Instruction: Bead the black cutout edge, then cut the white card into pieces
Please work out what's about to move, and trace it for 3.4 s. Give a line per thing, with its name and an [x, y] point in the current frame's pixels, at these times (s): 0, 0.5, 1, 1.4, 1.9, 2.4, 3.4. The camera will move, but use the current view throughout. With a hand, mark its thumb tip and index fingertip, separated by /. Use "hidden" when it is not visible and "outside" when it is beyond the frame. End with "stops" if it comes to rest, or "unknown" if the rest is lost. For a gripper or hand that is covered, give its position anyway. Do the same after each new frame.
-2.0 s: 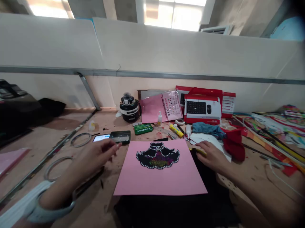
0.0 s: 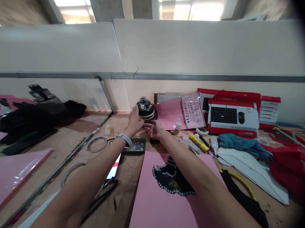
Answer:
left hand: [143, 119]/[140, 102] [140, 119]/[135, 106] [145, 123]/[147, 125] [147, 122]/[149, 125] [146, 124]/[148, 125] [149, 123]/[149, 125] [150, 123]/[150, 126]
right hand: [150, 121]/[144, 124] [150, 122]/[144, 124] [151, 120]/[146, 125] [150, 121]/[148, 126] [148, 122]/[148, 126] [172, 139]/[174, 143] [213, 160]/[208, 154]

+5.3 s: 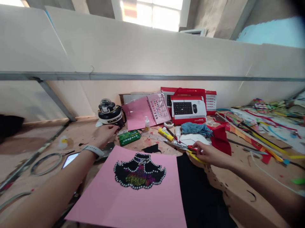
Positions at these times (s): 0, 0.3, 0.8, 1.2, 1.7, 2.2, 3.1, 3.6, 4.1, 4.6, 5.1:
red and yellow handled scissors: [190, 151] [189, 151] [190, 151] [171, 144] [146, 136] [139, 134] [140, 133] [140, 132] [140, 131] [135, 121] [125, 116]

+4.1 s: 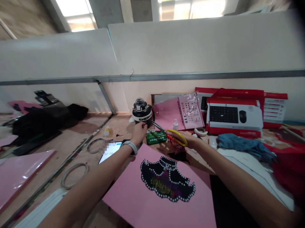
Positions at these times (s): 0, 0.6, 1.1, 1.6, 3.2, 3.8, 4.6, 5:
red and yellow handled scissors: [168, 133] [165, 122] [156, 115] [156, 115] [155, 112] [157, 112] stops
right hand: [166, 133]/[167, 141] [160, 126]/[174, 123] [159, 116]/[161, 109] [158, 119]/[164, 112] [156, 119]/[165, 114] unknown

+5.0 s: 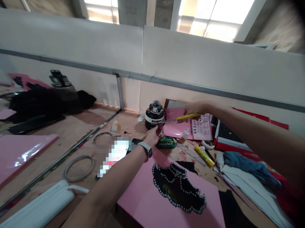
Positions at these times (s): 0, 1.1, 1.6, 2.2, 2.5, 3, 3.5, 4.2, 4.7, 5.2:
red and yellow handled scissors: [179, 118] hidden [178, 118] [177, 117] [176, 118] [174, 118] [173, 121] [174, 121] [197, 122] [261, 204]
left hand: [159, 125]/[158, 125] [159, 125]/[158, 126] [159, 126]/[158, 126] [159, 126]/[159, 126] [161, 126]/[159, 127] [158, 125]/[159, 124] [161, 126]/[159, 127] [162, 125]/[160, 127] [163, 124]/[162, 125] [164, 133]/[165, 133]

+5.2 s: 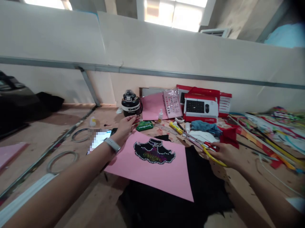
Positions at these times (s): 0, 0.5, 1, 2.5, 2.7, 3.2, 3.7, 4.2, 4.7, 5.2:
red and yellow handled scissors: [206, 147] [212, 165] [209, 164] stops
thin pink pen tool: [194, 142] [194, 142] [194, 141] [173, 158] [177, 157] [179, 154] [179, 156] [178, 156] [177, 155] [188, 143]
left hand: [137, 117]/[137, 117] [138, 133]/[140, 131] [146, 144]/[144, 135] [151, 146]/[152, 137] [141, 143]/[152, 137] [153, 145]/[155, 141] [154, 146]/[155, 141] [153, 147]/[155, 142] [154, 148]/[156, 142] [150, 139]/[152, 136]
right hand: [207, 150]/[209, 151] [218, 160]/[217, 161] [197, 145]/[199, 147] [161, 154]/[155, 161] [165, 155]/[161, 148] [167, 153]/[164, 144] [166, 152]/[163, 145] [167, 152]/[162, 145] [168, 157]/[162, 147] [173, 140]/[169, 133]

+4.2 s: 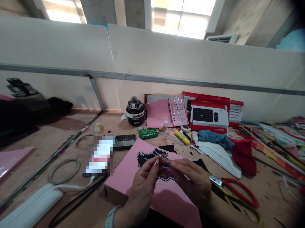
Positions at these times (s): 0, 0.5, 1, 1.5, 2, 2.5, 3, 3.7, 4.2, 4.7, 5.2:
thin pink pen tool: [187, 179] [186, 177] [198, 163] [169, 150] [175, 157] [172, 159] [171, 159] [172, 159] [177, 157] [183, 152] [185, 152]
left hand: [158, 162]/[161, 156] [159, 164]/[161, 156] [155, 153]/[158, 149] [149, 150]/[149, 153] [152, 158]/[148, 164] [157, 157]/[151, 162] [159, 157]/[152, 161] [158, 157]/[151, 161] [158, 153]/[154, 156] [163, 184]/[162, 158] [159, 181]/[161, 155]
right hand: [174, 172]/[169, 165] [175, 177]/[168, 167] [181, 156]/[177, 149] [162, 150]/[159, 148] [167, 157]/[164, 155] [165, 159]/[161, 157] [164, 161]/[161, 157] [165, 160]/[162, 157] [168, 155]/[166, 154] [174, 147]/[173, 147] [174, 146]/[174, 146]

